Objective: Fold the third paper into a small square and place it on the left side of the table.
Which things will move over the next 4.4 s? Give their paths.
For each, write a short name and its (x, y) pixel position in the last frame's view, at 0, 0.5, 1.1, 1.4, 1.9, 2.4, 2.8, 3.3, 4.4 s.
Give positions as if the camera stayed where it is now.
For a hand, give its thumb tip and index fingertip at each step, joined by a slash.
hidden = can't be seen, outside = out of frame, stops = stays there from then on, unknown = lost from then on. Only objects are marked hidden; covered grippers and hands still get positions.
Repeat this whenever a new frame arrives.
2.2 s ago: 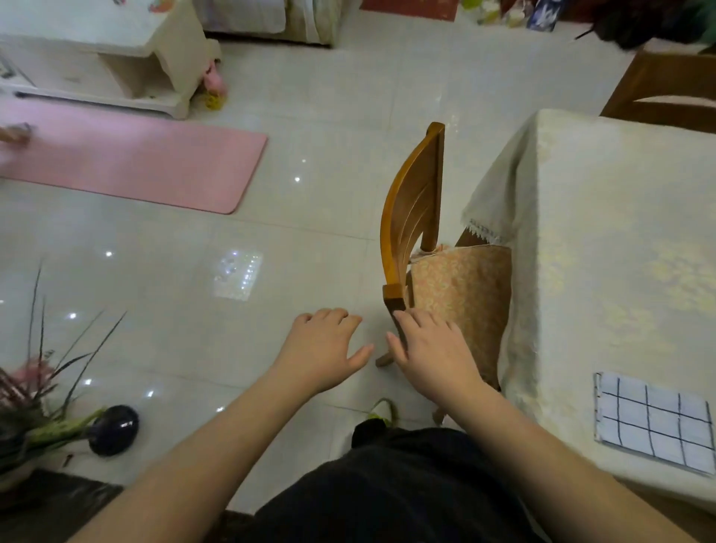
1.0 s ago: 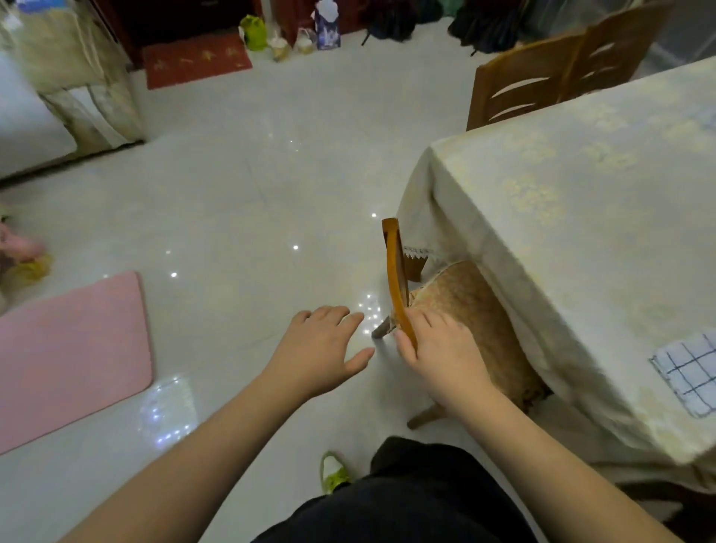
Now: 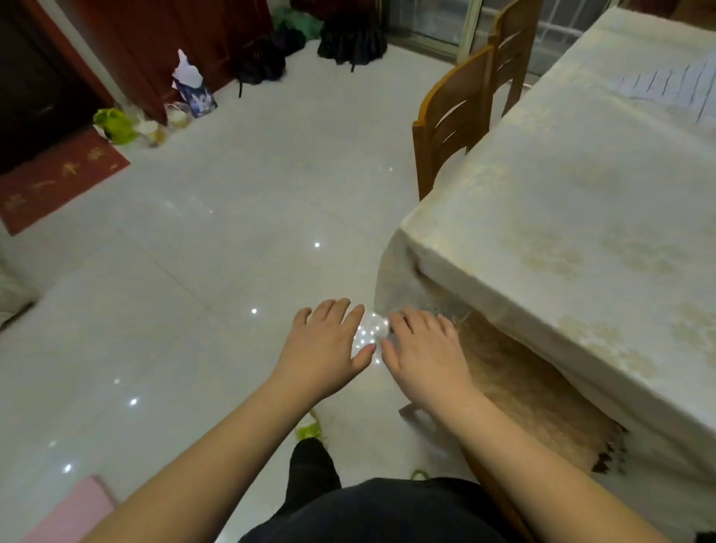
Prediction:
left hand: (371, 344)/(354, 311) (275, 239)/(274, 222) (310, 130)/(310, 129) (322, 80)/(327, 78) (337, 37)/(343, 40) (396, 19)/(400, 24) outside/(440, 0) outside outside
right hand: (389, 337)/(397, 324) (297, 238)/(315, 221) (328, 137)/(343, 129) (341, 97)/(355, 86) (350, 44)/(365, 38) (408, 12)/(422, 20) outside/(459, 8) outside (580, 2)/(595, 18)

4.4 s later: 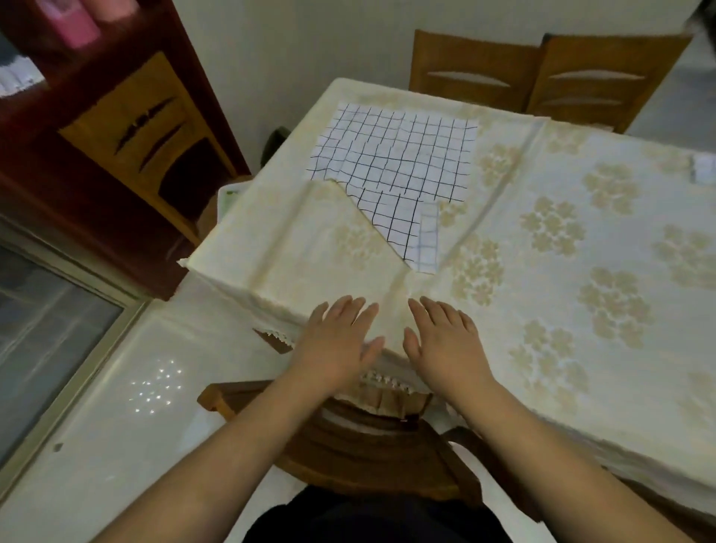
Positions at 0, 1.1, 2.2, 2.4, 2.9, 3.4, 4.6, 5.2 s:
white black-grid checked paper: (395, 222) (386, 215) (380, 260) (381, 263) (369, 255) (393, 242) (429, 230) (398, 292)
left hand: (381, 333)/(377, 296) (347, 268)/(352, 257) (354, 313)/(361, 294) (345, 308)/(351, 290) (336, 301)/(342, 286) (379, 303)/(380, 269) (342, 171)/(356, 161) (323, 286)/(334, 281)
right hand: (408, 329)/(413, 301) (399, 253)/(402, 253) (428, 293)/(446, 286) (425, 284)/(446, 279) (405, 281)/(405, 276) (429, 260)/(431, 261) (535, 248)/(536, 241) (453, 371)/(445, 363)

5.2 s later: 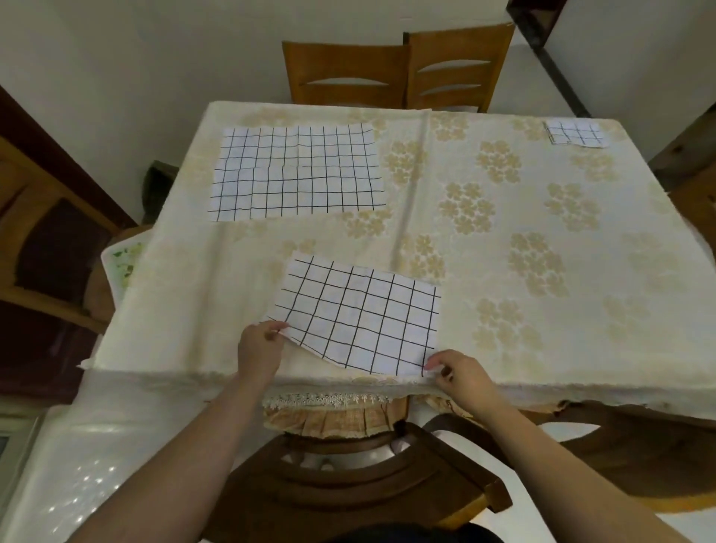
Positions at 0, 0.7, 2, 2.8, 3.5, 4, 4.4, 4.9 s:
white black-grid checked paper: (358, 316) (349, 320) (344, 273) (349, 329) (349, 339) (334, 330) (334, 328) (329, 335)
left hand: (277, 336)/(288, 326) (315, 354)/(320, 353) (271, 257)/(268, 257) (295, 358)/(281, 354) (304, 356)/(288, 344) (276, 320)/(278, 321) (280, 318)/(287, 329) (289, 347)/(293, 347)
right hand: (435, 376)/(426, 371) (381, 283)/(376, 277) (390, 230)/(389, 227) (400, 358)/(409, 357) (395, 366)/(401, 371) (383, 316)/(383, 313) (355, 288)/(362, 282) (344, 297)/(356, 298)

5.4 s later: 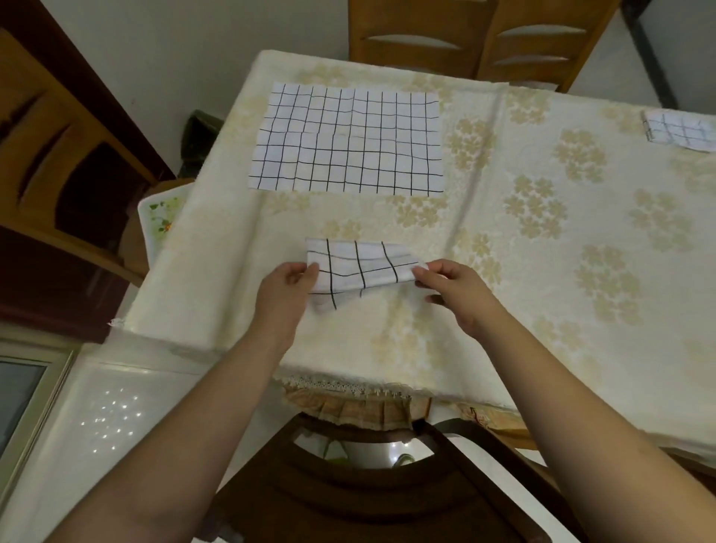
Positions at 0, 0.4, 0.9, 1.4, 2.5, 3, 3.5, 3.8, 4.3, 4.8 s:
white black-grid checked paper: (360, 269) (369, 331) (371, 340) (371, 351) (428, 388) (538, 506) outside outside outside outside
left hand: (314, 264)/(311, 268) (329, 331)/(325, 337) (328, 341)/(323, 344) (331, 359)/(334, 343) (376, 366)/(382, 362) (483, 444)/(491, 452) outside outside outside outside
right hand: (415, 270)/(418, 278) (410, 351)/(415, 359) (405, 356)/(417, 368) (404, 364)/(417, 352) (474, 404)/(467, 397) outside/(594, 531) outside outside outside outside

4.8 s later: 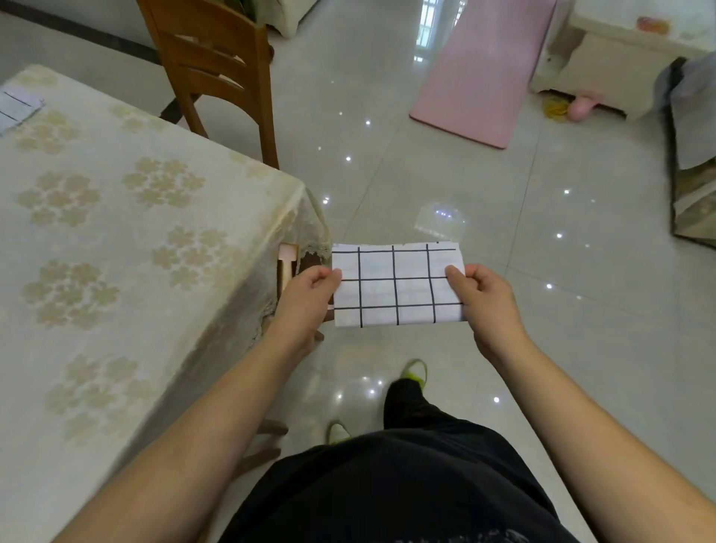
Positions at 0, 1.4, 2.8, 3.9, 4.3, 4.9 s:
white black-grid checked paper: (397, 284) (368, 54) outside outside outside outside
left hand: (339, 269)/(346, 278) (326, 56)/(334, 57) outside outside outside outside
right hand: (448, 268)/(449, 282) (398, 34)/(395, 44) outside outside outside outside

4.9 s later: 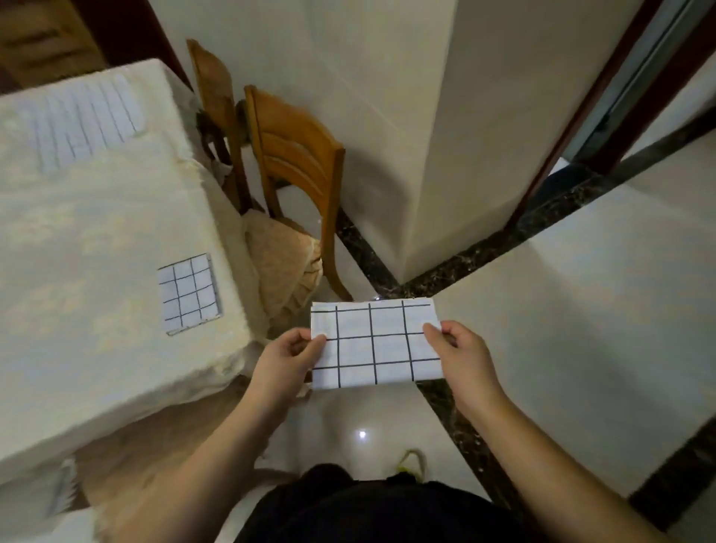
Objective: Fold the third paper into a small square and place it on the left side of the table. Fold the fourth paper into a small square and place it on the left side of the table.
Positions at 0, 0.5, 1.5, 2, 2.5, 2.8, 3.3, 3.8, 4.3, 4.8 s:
white black-grid checked paper: (374, 343) (297, 272) (189, 274) (184, 290) (185, 288) (182, 283) (186, 290) stops
left hand: (322, 337)/(326, 344) (255, 292)/(256, 298) (174, 312)/(181, 311) (180, 327)/(183, 331) (181, 321)/(177, 329) (199, 293)/(163, 303) (201, 298)/(173, 312) (188, 300)/(154, 310) (202, 334)/(193, 367) (288, 487)/(274, 531)
right hand: (425, 325)/(421, 336) (330, 243)/(328, 249) (188, 247)/(194, 247) (171, 264)/(179, 259) (173, 264)/(174, 259) (172, 269)/(161, 271) (189, 288)/(167, 285) (165, 276)/(148, 280) (184, 320)/(174, 340) (272, 472)/(252, 482)

